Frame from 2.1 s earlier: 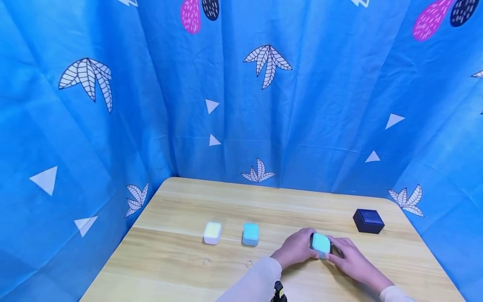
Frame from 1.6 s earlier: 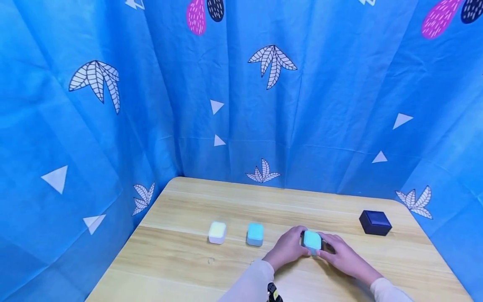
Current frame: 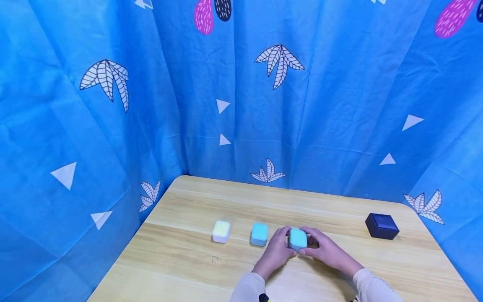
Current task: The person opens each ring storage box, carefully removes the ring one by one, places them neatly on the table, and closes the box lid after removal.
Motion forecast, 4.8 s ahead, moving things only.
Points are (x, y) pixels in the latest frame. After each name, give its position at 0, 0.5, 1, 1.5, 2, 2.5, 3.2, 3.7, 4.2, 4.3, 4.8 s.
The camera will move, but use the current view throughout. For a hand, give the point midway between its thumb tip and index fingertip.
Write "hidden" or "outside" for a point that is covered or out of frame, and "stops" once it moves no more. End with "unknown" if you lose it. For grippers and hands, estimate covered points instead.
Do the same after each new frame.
right hand: (298, 239) (298, 239) (299, 238) (300, 237) (299, 234) (300, 230) (302, 226) (311, 231) (298, 242) (297, 243) (295, 245)

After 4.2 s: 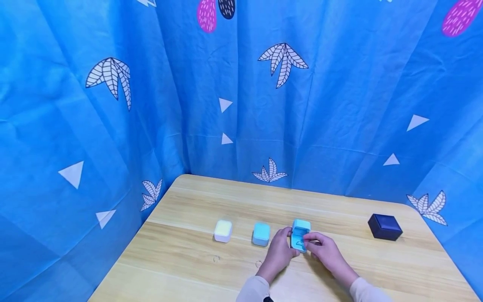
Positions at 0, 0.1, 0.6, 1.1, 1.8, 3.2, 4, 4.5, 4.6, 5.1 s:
thin silver ring: (299, 244) (299, 244) (299, 244) (299, 243) (299, 243) (301, 250) (299, 271) stops
right hand: (301, 242) (299, 243) (298, 245) (298, 245) (299, 243) (301, 250) (296, 270) (296, 272) (296, 272) (298, 265)

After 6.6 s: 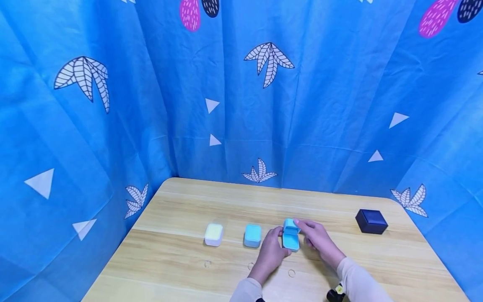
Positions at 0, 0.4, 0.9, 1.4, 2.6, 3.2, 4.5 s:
left hand: (285, 242) (284, 242) (285, 242) (285, 241) (284, 241) (286, 239) (324, 223)
right hand: (293, 223) (292, 224) (292, 225) (292, 229) (291, 237) (291, 237) (347, 220)

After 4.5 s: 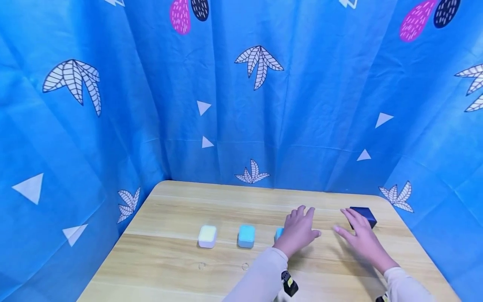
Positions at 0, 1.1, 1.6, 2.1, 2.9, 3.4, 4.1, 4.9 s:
dark navy ring box: (364, 216) (364, 216) (363, 217) (362, 217) (356, 223) (354, 225) (347, 233) (337, 241)
left hand: (316, 221) (349, 222) (356, 227) (357, 225) (346, 221) (347, 226) (339, 234) (328, 244)
right hand: (337, 218) (372, 218) (364, 218) (364, 218) (361, 225) (358, 227) (353, 236) (341, 244)

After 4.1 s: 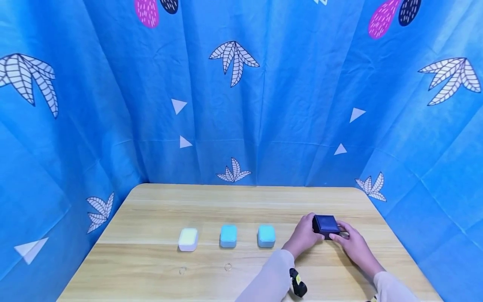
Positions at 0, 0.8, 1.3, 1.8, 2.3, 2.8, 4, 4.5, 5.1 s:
dark navy ring box: (326, 226) (316, 235) (311, 237) (311, 238) (309, 236) stops
left hand: (319, 227) (309, 238) (303, 239) (303, 237) (301, 242) (299, 248) (299, 241) stops
right hand: (332, 228) (321, 238) (317, 240) (320, 245) (320, 241) (314, 235) (307, 237) (308, 236) (309, 232)

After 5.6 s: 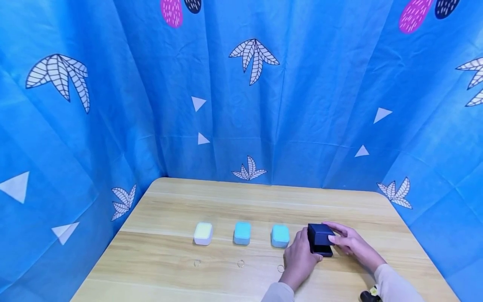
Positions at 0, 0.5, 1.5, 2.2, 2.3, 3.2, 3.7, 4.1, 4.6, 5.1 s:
thin metal ring with stone: hidden (319, 244) (319, 244) (319, 244) (319, 244) (319, 243) (319, 242) (322, 244) (325, 248) (328, 258)
right hand: (325, 230) (324, 228) (325, 226) (329, 238) (326, 241) (318, 243) (318, 243) (319, 242) (323, 247) (328, 258)

